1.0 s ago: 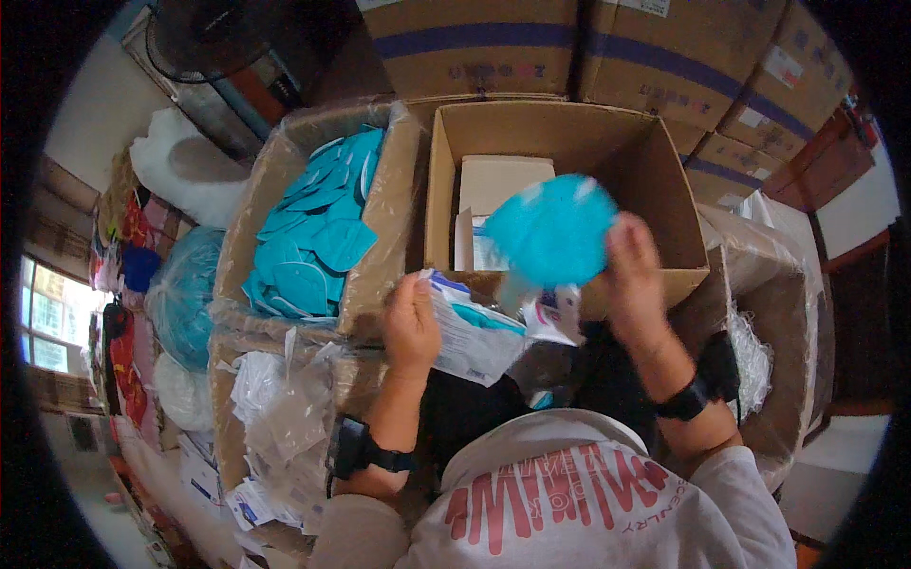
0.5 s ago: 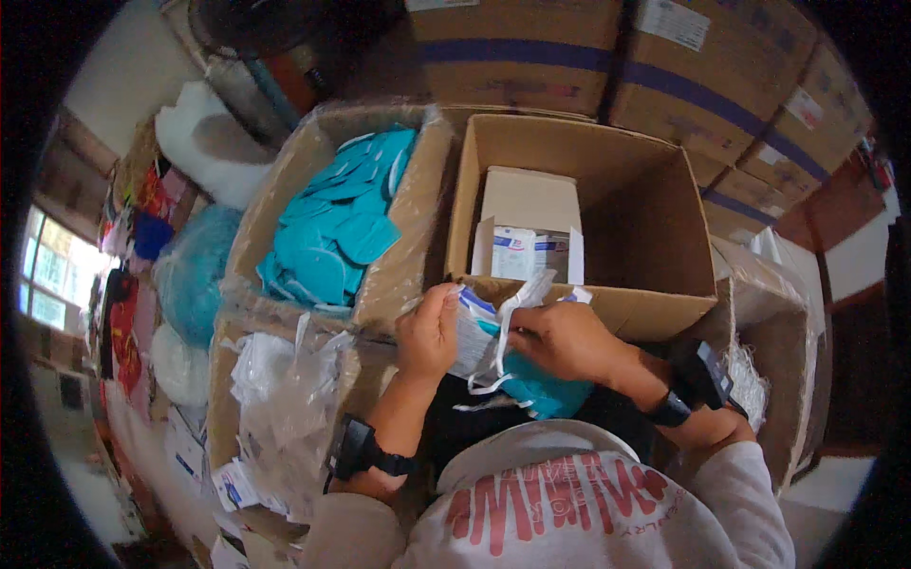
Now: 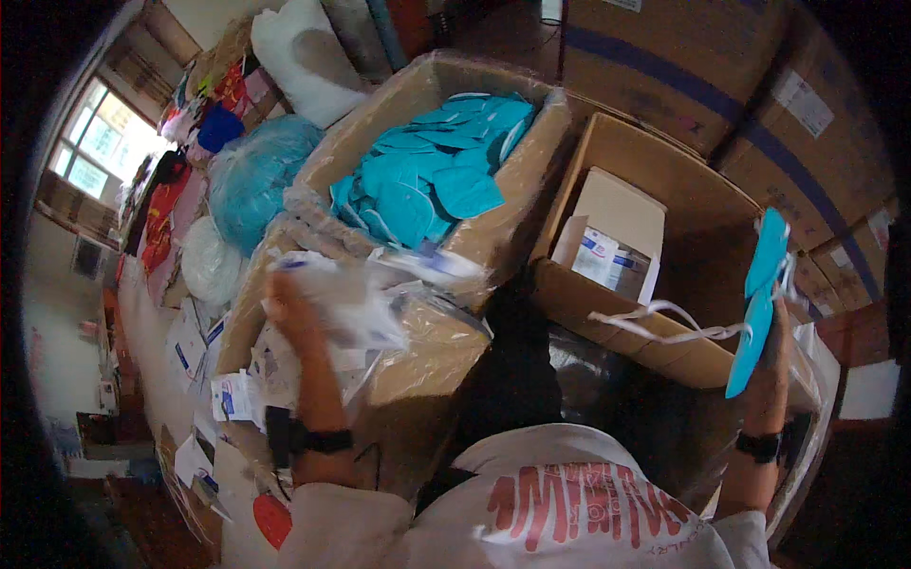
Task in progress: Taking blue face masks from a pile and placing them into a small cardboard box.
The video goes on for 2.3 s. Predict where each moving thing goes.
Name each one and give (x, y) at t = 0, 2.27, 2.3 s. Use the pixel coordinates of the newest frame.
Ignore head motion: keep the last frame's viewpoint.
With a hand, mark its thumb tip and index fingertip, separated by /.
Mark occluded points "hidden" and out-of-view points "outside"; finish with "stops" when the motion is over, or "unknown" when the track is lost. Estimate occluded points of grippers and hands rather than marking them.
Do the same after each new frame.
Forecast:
teal face mask: (769, 252) (618, 354) (618, 352)
teal face mask: (749, 344) (603, 352) (604, 350)
clear printed plastic mask wrappers: (349, 294) (380, 333) (380, 333)
left hand: (280, 280)/(285, 274) (598, 338)/(604, 324) (601, 341)/(605, 325)
right hand: (784, 293)/(763, 282) (646, 380)/(640, 376) (646, 381)/(639, 377)

